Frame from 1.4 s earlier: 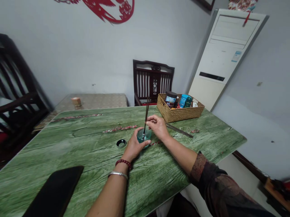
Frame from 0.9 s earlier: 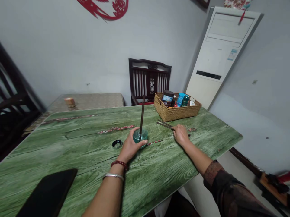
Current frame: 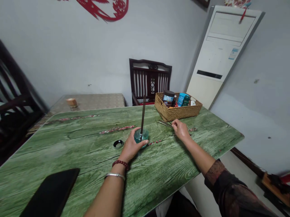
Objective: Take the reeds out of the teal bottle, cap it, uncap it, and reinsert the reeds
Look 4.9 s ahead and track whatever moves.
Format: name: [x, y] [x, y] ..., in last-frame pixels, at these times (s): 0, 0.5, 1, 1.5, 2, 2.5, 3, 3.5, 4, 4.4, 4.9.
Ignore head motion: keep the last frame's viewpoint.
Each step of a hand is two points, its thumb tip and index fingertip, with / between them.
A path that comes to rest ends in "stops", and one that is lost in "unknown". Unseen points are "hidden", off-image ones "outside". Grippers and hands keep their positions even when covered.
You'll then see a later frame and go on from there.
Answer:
thin dark reed: [174, 125] [153, 109] [146, 115] [152, 118] [152, 118] [152, 118] [152, 118] hidden hidden hidden hidden
thin dark reed: hidden hidden hidden hidden hidden [174, 130] [168, 121] [148, 113] hidden hidden hidden
right hand: [173, 125]/[172, 125] [150, 111]/[152, 112] [143, 126]/[143, 126] [175, 130]/[174, 128] [175, 131]/[175, 130] [175, 132]/[175, 132] [167, 119]/[167, 118] [144, 117]/[145, 117] [177, 126]/[175, 125] [176, 130]/[175, 129] [172, 133]/[172, 134]

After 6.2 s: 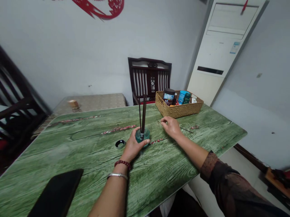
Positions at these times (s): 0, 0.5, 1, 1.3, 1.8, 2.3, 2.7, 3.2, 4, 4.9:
teal glass bottle: [143, 137] [142, 137] [142, 137] [142, 137] [142, 137] [143, 138] [144, 130] [140, 119] [144, 117] [144, 117]
bunch of dark reeds: hidden hidden hidden hidden [144, 114] [140, 113] [139, 107] [138, 101] [144, 100] [144, 100]
thin dark reed: [179, 127] [174, 128] [164, 107] [150, 108] hidden hidden hidden hidden hidden hidden
left hand: [149, 139]/[141, 128] [149, 140]/[141, 129] [149, 139]/[141, 129] [149, 140]/[141, 129] [149, 141]/[141, 128] [148, 141]/[140, 129] [147, 132]/[139, 123] [142, 121]/[134, 112] [133, 131]/[124, 116] [134, 139]/[128, 126]
right hand: [162, 123]/[160, 122] [176, 127]/[175, 128] [162, 110]/[164, 109] [147, 113]/[150, 111] [155, 125]/[153, 121] [159, 131]/[157, 132] [158, 132]/[156, 132] [157, 133]/[156, 134] [164, 113]/[162, 100] [161, 132]/[157, 121]

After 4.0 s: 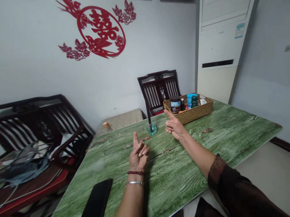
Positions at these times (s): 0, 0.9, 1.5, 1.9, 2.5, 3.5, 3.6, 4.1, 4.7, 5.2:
teal glass bottle: [152, 130] [152, 130] [152, 129] [158, 137] [160, 142] [160, 142] [160, 142] [160, 142] [158, 144] [158, 145]
ring-shaped bottle cap: [137, 155] [137, 155] [137, 155] [137, 155] hidden [142, 141] [143, 141] [148, 141] [154, 141] [155, 142]
bunch of dark reeds: [149, 115] [149, 115] [147, 112] [154, 119] [170, 106] [194, 135] stops
left hand: [143, 144]/[135, 132] [146, 150]/[141, 139] [156, 124]/[148, 117] [163, 134]/[155, 126] [151, 145]/[146, 138] [143, 144]/[141, 137] [143, 144]/[141, 137] [152, 145]/[147, 142] [159, 144]/[155, 137] [158, 147]/[156, 138]
right hand: [165, 124]/[163, 111] [170, 140]/[166, 130] [154, 118]/[155, 115] [151, 122]/[152, 118] [164, 105]/[163, 110] [186, 134]/[189, 131] [182, 135]/[183, 130] [159, 148]/[161, 136] [156, 154]/[157, 141] [156, 156]/[156, 142]

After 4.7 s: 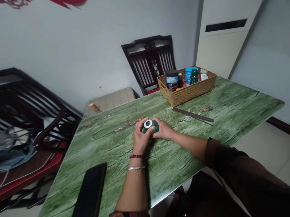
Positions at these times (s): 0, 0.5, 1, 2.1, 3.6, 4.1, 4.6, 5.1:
left hand: [154, 127]/[149, 119] [153, 129]/[150, 120] [154, 128]/[150, 120] [153, 127]/[151, 120] [156, 129]/[144, 116] [155, 127]/[145, 117] [154, 126]/[147, 120] [150, 134]/[142, 124]

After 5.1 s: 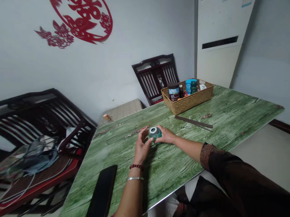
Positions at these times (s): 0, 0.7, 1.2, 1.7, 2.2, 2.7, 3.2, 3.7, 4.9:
left hand: [154, 138]/[148, 130] [142, 146]/[141, 154] [154, 147]/[144, 155] [151, 145]/[145, 152] [155, 131]/[149, 121] [154, 132]/[152, 124] [157, 132]/[150, 125] [142, 131]/[143, 124] [154, 133]/[146, 122]
right hand: [154, 143]/[154, 129] [175, 114]/[182, 121] [170, 135]/[180, 138] [168, 134]/[177, 139] [153, 141]/[153, 126] [153, 141]/[154, 129] stops

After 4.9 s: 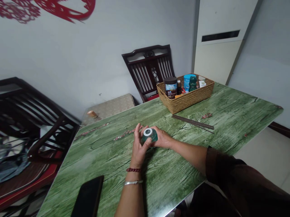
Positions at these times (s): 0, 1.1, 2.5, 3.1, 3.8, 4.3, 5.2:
ring-shaped bottle cap: [148, 132] [128, 143] [130, 148] stops
thin dark reed: hidden hidden hidden [155, 102] [147, 115] stops
left hand: [150, 138]/[140, 124] [132, 144]/[130, 138] [156, 139]/[148, 128] [157, 140]/[148, 128] stops
right hand: [148, 147]/[148, 130] [149, 147]/[149, 130] [192, 121]/[193, 122] [149, 109]/[154, 110] [165, 118]/[165, 119] [190, 124]/[191, 122] [178, 114]/[179, 111]

